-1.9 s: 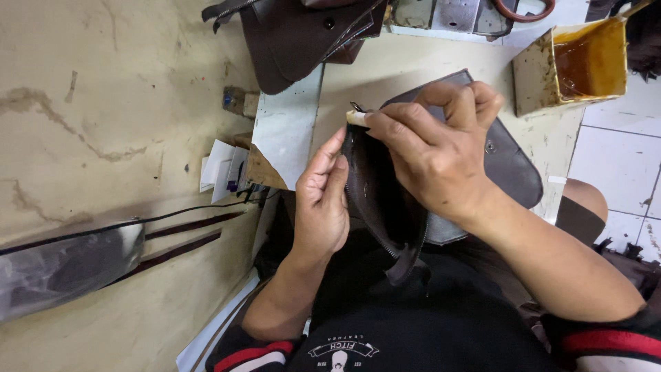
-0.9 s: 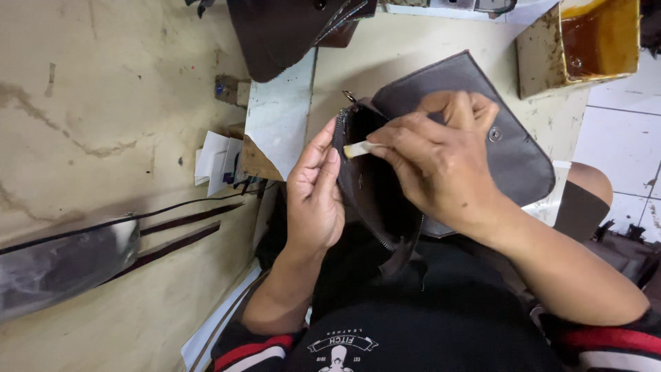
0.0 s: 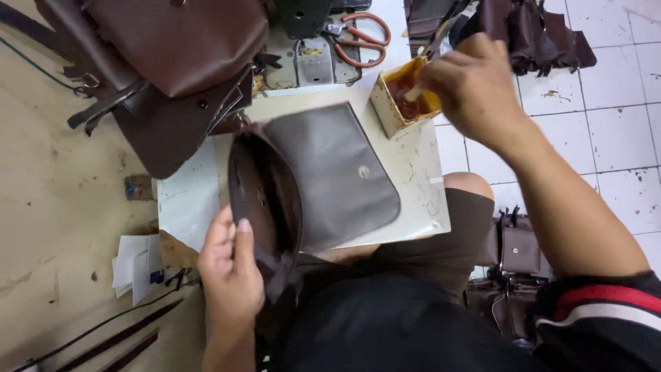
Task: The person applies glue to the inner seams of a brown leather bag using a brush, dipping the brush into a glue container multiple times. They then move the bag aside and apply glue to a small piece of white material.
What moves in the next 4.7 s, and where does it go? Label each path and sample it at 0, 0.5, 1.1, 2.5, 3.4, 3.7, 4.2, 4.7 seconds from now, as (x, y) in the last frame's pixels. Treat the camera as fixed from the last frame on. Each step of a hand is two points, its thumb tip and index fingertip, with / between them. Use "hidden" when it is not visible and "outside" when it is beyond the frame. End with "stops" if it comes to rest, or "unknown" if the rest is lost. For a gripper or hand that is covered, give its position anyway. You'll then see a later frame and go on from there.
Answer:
brown leather zippered bag with flap: (289, 196) (296, 185) (310, 182) (310, 177) (319, 187) (321, 193) (316, 196) (315, 188)
small white glue brush: (415, 92) (419, 97) (372, 155) (276, 217) (289, 256) (285, 260) (287, 263) (287, 256)
left hand: (246, 230)/(243, 205) (247, 222)/(248, 197) (260, 220)/(264, 191) (263, 226)/(264, 197) (267, 233)/(270, 204) (263, 233)/(266, 205) stops
right hand: (420, 87)/(423, 86) (422, 87)/(418, 86) (390, 143)/(387, 133) (293, 210)/(297, 219) (309, 244)/(289, 255) (309, 262)/(292, 261) (305, 273)/(296, 264) (311, 263)/(299, 259)

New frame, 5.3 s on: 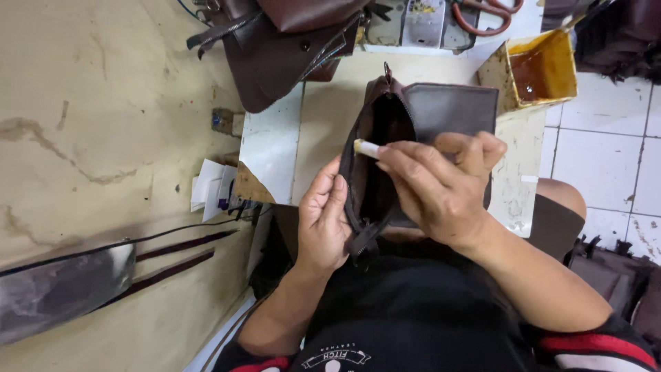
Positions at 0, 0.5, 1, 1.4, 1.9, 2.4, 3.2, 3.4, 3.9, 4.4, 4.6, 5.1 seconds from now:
brown leather zippered bag with flap: (403, 145) (399, 202) (378, 179) (377, 168) (379, 177) (393, 178) (399, 203) (406, 210) (396, 217) (396, 216) (392, 216) (389, 213)
small white glue brush: (371, 150) (477, 123) (448, 130) (446, 102) (578, 85) (544, 68) (551, 133) (443, 172) (395, 158) (385, 160) (384, 177) (388, 189)
left hand: (343, 184)/(351, 157) (381, 144)/(408, 138) (377, 110)/(394, 97) (284, 183)/(272, 160) (338, 182)/(319, 161) (340, 156)/(332, 160) (356, 144)/(361, 150) (359, 149)/(366, 156) (354, 157)/(361, 162) (359, 159)/(362, 169) (354, 159)/(357, 177) (351, 157)/(352, 183)
right hand: (383, 170)/(386, 158) (516, 133)/(508, 122) (482, 137)/(475, 127) (477, 115)/(473, 107) (621, 94)/(614, 93) (542, 64)/(548, 61) (583, 120)/(575, 115) (472, 177)/(475, 163) (410, 170)/(407, 162) (404, 172)/(398, 167) (407, 185)/(395, 182) (407, 199)/(394, 193)

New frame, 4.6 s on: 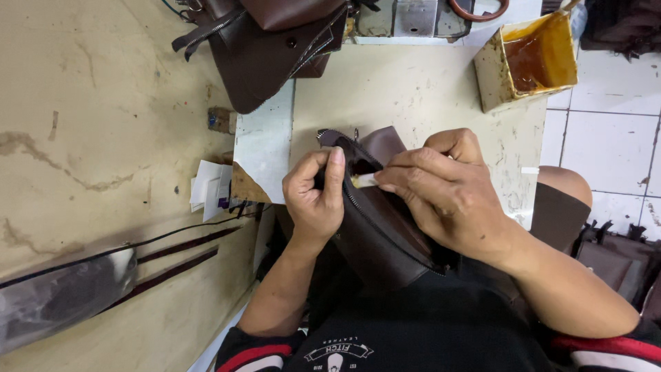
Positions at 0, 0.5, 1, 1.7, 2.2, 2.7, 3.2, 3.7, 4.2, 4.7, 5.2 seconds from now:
brown leather zippered bag with flap: (380, 217) (376, 214) (381, 193) (388, 162) (393, 160) (398, 155) (395, 158) (394, 162) stops
small white glue brush: (367, 180) (371, 191) (466, 173) (548, 60) (552, 56) (514, 118) (600, 147) (394, 128) (384, 148) (393, 172) (407, 199)
left hand: (339, 160)/(344, 177) (336, 158)/(338, 184) (329, 139)/(336, 154) (344, 111)/(347, 109) (349, 107)/(352, 105) (359, 106)/(363, 101) (355, 110)/(358, 106) (356, 113)/(360, 108) stops
right hand: (390, 188)/(378, 184) (390, 202)/(378, 195) (507, 178)/(474, 182) (551, 55)/(561, 58) (562, 44)/(568, 42) (542, 110)/(539, 98) (578, 160)/(564, 149) (412, 127)/(408, 122) (401, 141)/(401, 133) (407, 168)/(423, 167) (429, 197)/(417, 194)

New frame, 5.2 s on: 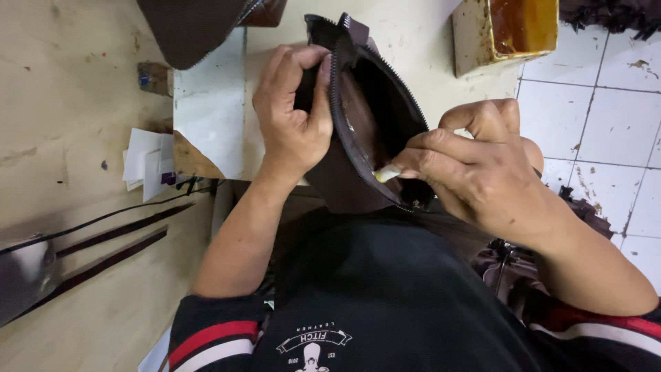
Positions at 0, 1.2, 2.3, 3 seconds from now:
brown leather zippered bag with flap: (367, 129) (379, 130) (305, 167) (291, 158)
small white glue brush: (388, 173) (404, 174) outside outside
left hand: (326, 67)/(329, 65) (339, 74)/(338, 75) (238, 140)/(237, 140) (200, 146)/(178, 183)
right hand: (409, 169)/(394, 165) (414, 192)/(405, 177) (417, 71)/(432, 15) (481, 122)/(491, 79)

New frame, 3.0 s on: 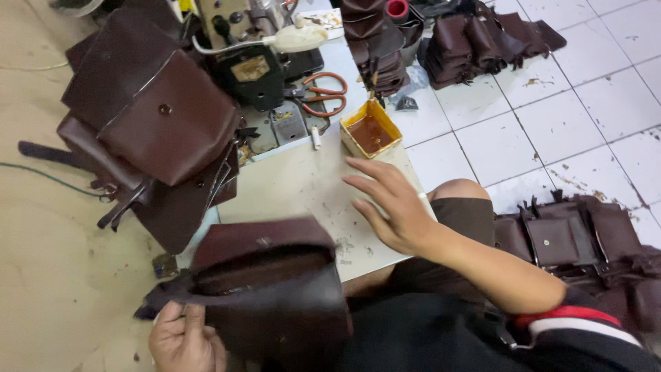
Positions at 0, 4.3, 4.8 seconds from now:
right hand: (359, 209)/(349, 186) (514, 197)/(515, 188) unknown

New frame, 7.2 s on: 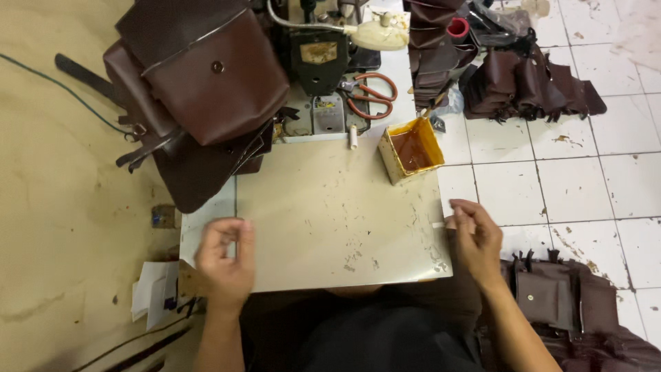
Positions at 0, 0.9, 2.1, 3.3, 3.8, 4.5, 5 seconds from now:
glue-stained piece of white material: (393, 20) (393, 20) (557, 99) (400, 281) (387, 261) (304, 214) (291, 215)
left hand: (254, 233)/(252, 234) (312, 203)/(310, 206) (354, 208)/(362, 200) (400, 280)/(389, 292) (393, 269)/(384, 279) (305, 219)/(306, 222) (278, 219)/(282, 205)
right hand: (458, 220)/(452, 210) (421, 29)/(425, 39) (596, 107)/(588, 114) (412, 300)/(448, 310) (391, 297)/(414, 270) (456, 293)/(474, 299) (497, 238)/(485, 257)

